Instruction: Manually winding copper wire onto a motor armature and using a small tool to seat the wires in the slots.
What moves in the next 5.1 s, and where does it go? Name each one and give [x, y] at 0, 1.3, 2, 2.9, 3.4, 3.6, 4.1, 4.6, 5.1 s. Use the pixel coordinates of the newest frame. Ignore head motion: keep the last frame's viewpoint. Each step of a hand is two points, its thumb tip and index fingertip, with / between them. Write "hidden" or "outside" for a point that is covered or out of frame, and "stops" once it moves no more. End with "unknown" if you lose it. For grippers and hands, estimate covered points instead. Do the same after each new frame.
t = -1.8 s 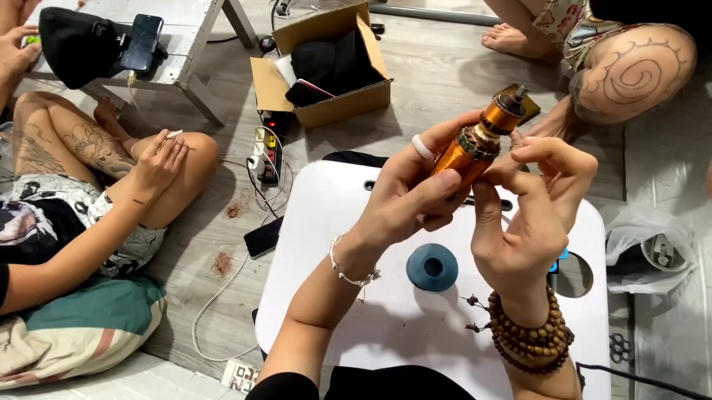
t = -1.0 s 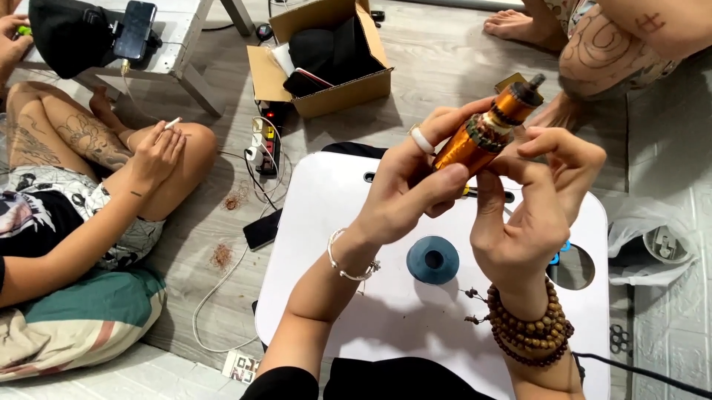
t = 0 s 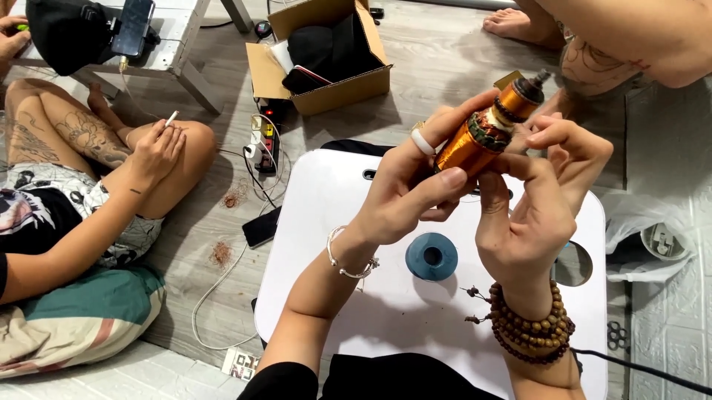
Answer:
copper-wound motor armature: [483, 136] [479, 134] [473, 126] [467, 126] [467, 129] [477, 137] [470, 144] [463, 148] [455, 138]
left hand: [464, 176]/[489, 96] [462, 166]/[476, 97] [459, 158]/[467, 89] [459, 163]/[453, 94] [460, 161]/[459, 89] [465, 171]/[469, 100] [460, 179]/[458, 114] [452, 178]/[459, 109] [447, 168]/[455, 95]
right hand: [486, 170]/[486, 159] [485, 179]/[494, 182] [459, 189]/[471, 179] [447, 174]/[477, 167] [457, 196]/[474, 175] [465, 194]/[482, 173] [471, 199]/[475, 181] [496, 195]/[499, 178] [477, 205]/[490, 185]

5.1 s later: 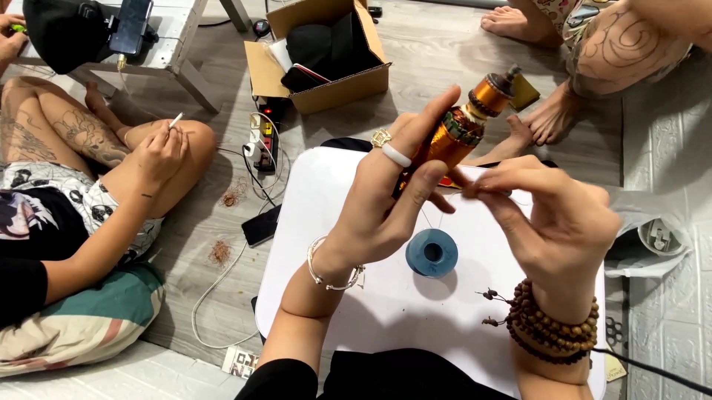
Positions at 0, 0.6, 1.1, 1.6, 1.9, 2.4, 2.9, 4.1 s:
copper-wound motor armature: [456, 134] [458, 136] [459, 140] [439, 128] [445, 133] [412, 128] [418, 138] [434, 139]
thin copper wire strand: [451, 211] [451, 212] [464, 220] [446, 200] [455, 205] [435, 206] hidden [468, 212]
left hand: [448, 165]/[456, 91] [448, 169]/[456, 94] [449, 173]/[456, 102] [432, 159]/[429, 86] [444, 163]/[434, 100] [419, 162]/[391, 92] [422, 171]/[396, 99] [429, 167]/[421, 97]
right hand: [477, 202]/[490, 182] [486, 201]/[499, 181] [498, 199]/[490, 187] [481, 190]/[496, 181] [469, 201]/[478, 197] [435, 235]/[433, 223] [446, 221]/[439, 206] [464, 211]/[469, 193]

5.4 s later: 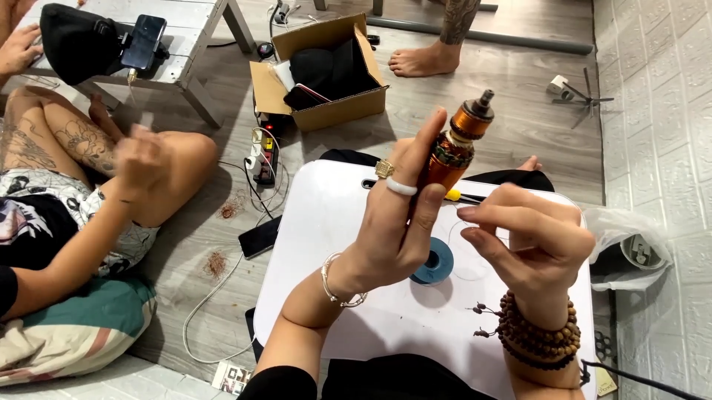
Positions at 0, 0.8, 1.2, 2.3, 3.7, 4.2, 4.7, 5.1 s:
copper-wound motor armature: [449, 159] [465, 175] [453, 161] [449, 163] [446, 167] [465, 174] [472, 165] [475, 156]
thin copper wire strand: [452, 236] [472, 248] [464, 231] hidden hidden hidden [467, 255] [467, 237]
left hand: [443, 183]/[441, 117] [452, 202]/[464, 134] [444, 185]/[451, 120] [442, 190]/[444, 122] [442, 190]/[446, 126] [459, 202]/[467, 142] [452, 185]/[471, 122] [448, 166]/[479, 119]
right hand: [458, 236]/[467, 214] [480, 257]/[490, 237] [478, 248]/[496, 248] [448, 230]/[439, 204] [444, 221]/[459, 179] [449, 209]/[462, 192] [471, 201]/[477, 186] [476, 190]/[481, 170]

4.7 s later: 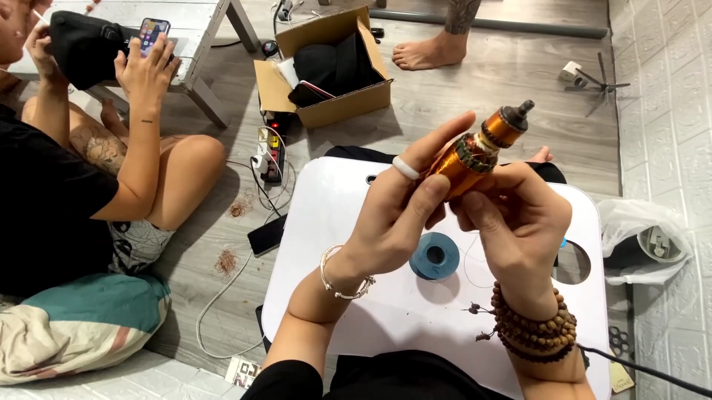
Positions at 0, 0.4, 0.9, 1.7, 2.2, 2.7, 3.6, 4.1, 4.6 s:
copper-wound motor armature: [467, 162] [470, 154] [470, 158] [475, 151] stops
thin copper wire strand: [467, 253] [467, 235] [459, 239] [461, 237] [462, 236] [463, 224] [467, 226] [452, 219] [464, 224]
left hand: [447, 183]/[464, 120] [444, 165]/[474, 116] [441, 194]/[479, 122] [453, 161]/[477, 116] [469, 184]/[481, 119] [466, 164]/[478, 113] [466, 196]/[485, 125] [461, 194]/[479, 124] [454, 176]/[480, 120]
right hand: [470, 199]/[475, 184] [474, 187]/[478, 168] [477, 194]/[490, 168] [478, 188]/[484, 171] [481, 196]/[481, 176] [483, 185]/[488, 169] [494, 195]/[496, 177] [480, 189]/[481, 162] [482, 186]/[479, 168]

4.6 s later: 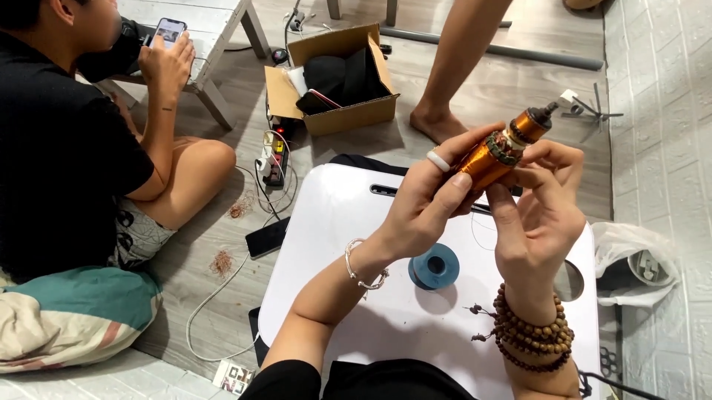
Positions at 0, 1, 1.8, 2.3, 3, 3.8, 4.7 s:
copper-wound motor armature: [492, 159] [484, 166] [485, 157] [480, 158] [475, 163] [456, 159] [455, 163]
left hand: [468, 181]/[495, 129] [461, 200]/[490, 141] [473, 198]/[492, 131] [476, 191]/[493, 131] [468, 185]/[484, 129] [454, 186]/[454, 124] [453, 191]/[454, 129]
right hand: [492, 192]/[491, 175] [487, 195]/[492, 170] [487, 187]/[488, 170] [474, 192]/[480, 177] [484, 212]/[489, 179] [491, 208]/[496, 189] [454, 224]/[470, 212]

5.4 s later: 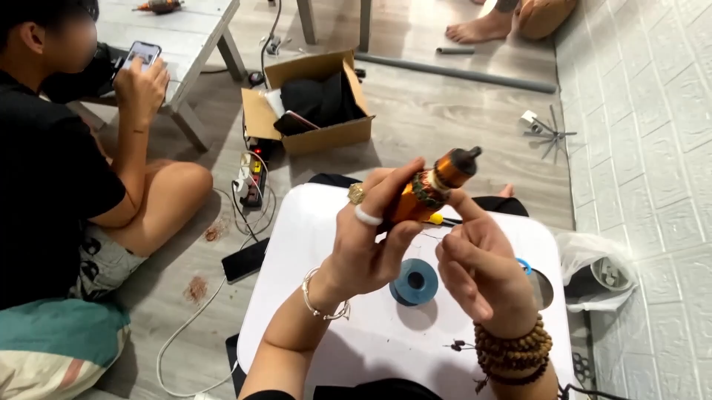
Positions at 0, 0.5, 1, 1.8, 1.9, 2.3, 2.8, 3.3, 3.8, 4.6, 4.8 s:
copper-wound motor armature: [421, 196] [413, 185] [418, 185] [403, 184] [404, 182] [401, 174] [382, 172] [378, 171] [383, 171] [449, 186] [452, 189]
thin copper wire strand: hidden hidden [445, 209] [411, 240] [408, 241] [412, 228] hidden hidden hidden hidden hidden
left hand: [424, 222]/[417, 165] [416, 207]/[410, 152] [414, 212]/[411, 152] [402, 211]/[397, 152] [400, 209]/[398, 149] [393, 199]/[394, 141] [378, 194]/[378, 137] [375, 194]/[369, 137] [382, 192]/[379, 138] [442, 205]/[448, 153] [444, 208]/[451, 157]
right hand: [458, 235]/[437, 190] [423, 243]/[447, 226] [459, 218]/[460, 210] [465, 242]/[451, 230] [448, 248]/[443, 217] [444, 234]/[438, 219] [458, 237]/[450, 247] [466, 207]/[464, 222] [493, 195]/[495, 156] [449, 220]/[444, 207] [450, 219]/[444, 211]

